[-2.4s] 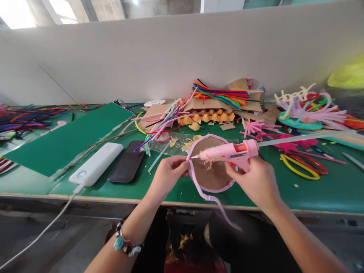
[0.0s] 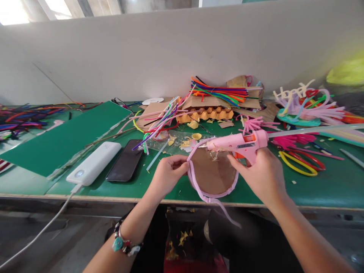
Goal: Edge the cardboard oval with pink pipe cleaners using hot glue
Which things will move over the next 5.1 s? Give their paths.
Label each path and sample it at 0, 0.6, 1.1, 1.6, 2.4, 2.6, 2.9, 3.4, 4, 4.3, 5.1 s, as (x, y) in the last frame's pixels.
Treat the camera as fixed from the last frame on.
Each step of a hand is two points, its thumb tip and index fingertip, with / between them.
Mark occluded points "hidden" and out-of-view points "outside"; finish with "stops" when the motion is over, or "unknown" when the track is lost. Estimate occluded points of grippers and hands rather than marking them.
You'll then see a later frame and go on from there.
cardboard oval edged with pink pipe cleaner: (213, 168) (212, 168) (212, 168) (211, 166) (200, 169) (204, 168) (209, 163) (212, 160) (214, 169) (218, 174) (224, 176)
pink hot glue gun: (241, 144) (243, 143) (245, 142) (250, 140) (238, 142) stops
left hand: (191, 163)/(196, 163) (191, 164)/(196, 163) (191, 164)/(195, 163) (190, 164)/(195, 163) (179, 161)/(181, 161) (185, 161)/(186, 161) (189, 159)/(192, 160) (193, 162)/(197, 162) (193, 166)/(199, 164) (197, 169)/(203, 169) (198, 174)/(209, 172)
right hand: (231, 154)/(242, 158) (240, 154)/(245, 157) (242, 154)/(244, 150) (245, 152)/(247, 148) (237, 150)/(239, 146) (235, 152)/(243, 146) (228, 162)/(235, 159) (200, 189)/(193, 181) (212, 167)/(208, 170) (212, 165)/(206, 167) (211, 161)/(217, 168)

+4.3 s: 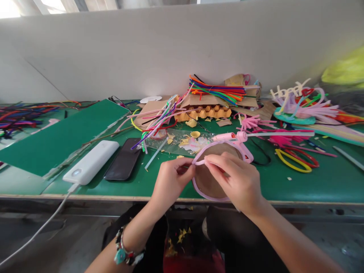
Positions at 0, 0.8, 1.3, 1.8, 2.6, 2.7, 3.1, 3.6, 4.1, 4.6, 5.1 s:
cardboard oval edged with pink pipe cleaner: (216, 171) (222, 173) (224, 173) (222, 175) (221, 184) (221, 184) (223, 178) (224, 185) (233, 183) (232, 174) (225, 154)
left hand: (195, 166)/(201, 166) (196, 171)/(207, 169) (198, 175)/(206, 173) (196, 175)/(202, 177) (197, 176)/(199, 183) (197, 177)/(199, 185) (196, 177)/(197, 186) (200, 180)/(205, 182) (199, 176)/(201, 184) (203, 174)/(202, 184) (165, 142)/(167, 152)
right hand: (211, 162)/(204, 164) (209, 158)/(216, 165) (214, 160)/(218, 169) (225, 154)/(228, 145) (215, 160)/(219, 154) (213, 162)/(217, 155) (211, 161)/(216, 155) (213, 163)/(216, 156) (217, 162)/(213, 161) (219, 166)/(216, 168) (221, 152)/(222, 158)

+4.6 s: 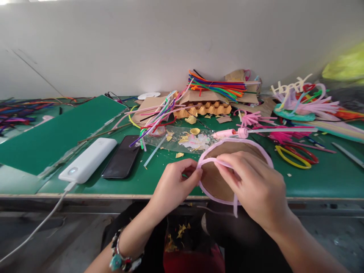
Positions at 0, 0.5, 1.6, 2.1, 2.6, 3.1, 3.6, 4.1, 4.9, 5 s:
cardboard oval edged with pink pipe cleaner: (234, 171) (226, 151) (214, 163) stops
left hand: (203, 171)/(203, 181) (164, 139)/(166, 150) (188, 160)/(183, 168) (185, 160)/(190, 164) (189, 160)/(188, 169) (191, 163)/(191, 167) (188, 157)/(192, 165) (185, 164)/(194, 156) (181, 161)/(188, 164) (180, 163)/(189, 163)
right hand: (220, 163)/(218, 165) (223, 149)/(224, 155) (218, 154)/(217, 160) (218, 154)/(219, 160) stops

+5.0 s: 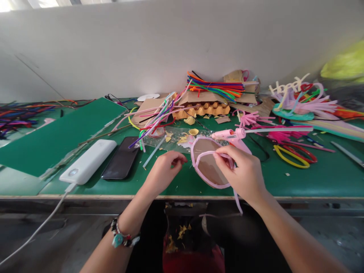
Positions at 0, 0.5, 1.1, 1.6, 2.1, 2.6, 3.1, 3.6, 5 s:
cardboard oval edged with pink pipe cleaner: (213, 162) (213, 162) (213, 162) (212, 162) (209, 174) (211, 169) (214, 168) (214, 162) (221, 197)
left hand: (178, 163)/(187, 164) (182, 156)/(182, 168) (184, 157)/(180, 171) (206, 172)/(196, 147) (199, 169)/(190, 141) (197, 163)/(196, 144) (200, 165)/(205, 150) (201, 171)/(207, 160) (200, 165)/(208, 168)
right hand: (216, 154)/(217, 159) (217, 154)/(218, 160) (217, 154)/(218, 160) (215, 154)/(216, 159) (217, 154)/(218, 160) (226, 155)/(227, 156) (226, 149)/(232, 158) (224, 154)/(230, 167) (211, 161)/(215, 167)

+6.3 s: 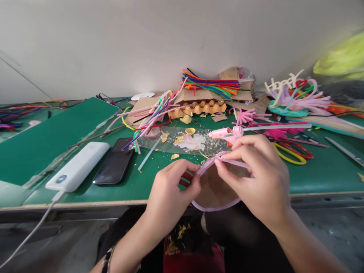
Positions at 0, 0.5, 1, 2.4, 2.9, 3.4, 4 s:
cardboard oval edged with pink pipe cleaner: (220, 182) (219, 181) (226, 188) (232, 171) (234, 158) (239, 155) (232, 156)
left hand: (194, 177)/(201, 178) (194, 177)/(201, 179) (200, 176)/(203, 182) (202, 170)/(199, 181) (205, 169)/(203, 179) (209, 168)/(204, 177) (211, 168)/(204, 178)
right hand: (221, 158)/(227, 163) (219, 156)/(219, 149) (217, 160)/(218, 161) (214, 167)/(210, 167) (208, 171)/(207, 172) (212, 169)/(210, 171) (212, 171)/(208, 171)

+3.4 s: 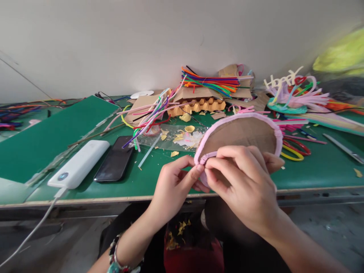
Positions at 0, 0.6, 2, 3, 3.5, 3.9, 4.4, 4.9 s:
cardboard oval edged with pink pipe cleaner: (238, 150) (231, 152) (226, 147) (224, 165) (223, 162) (212, 158) (200, 161) (203, 161)
left hand: (208, 163)/(203, 173) (210, 163)/(203, 174) (196, 160)/(195, 169) (190, 165)/(190, 174) (188, 163)/(190, 171) (179, 158)/(182, 164) (170, 157)/(172, 163) (175, 159)/(175, 166)
right hand: (211, 164)/(209, 167) (211, 166)/(207, 166) (218, 172)/(216, 180) (205, 159)/(202, 161) (200, 172)/(197, 174) (237, 181)/(234, 198) (243, 160)/(240, 181) (231, 138)/(232, 136)

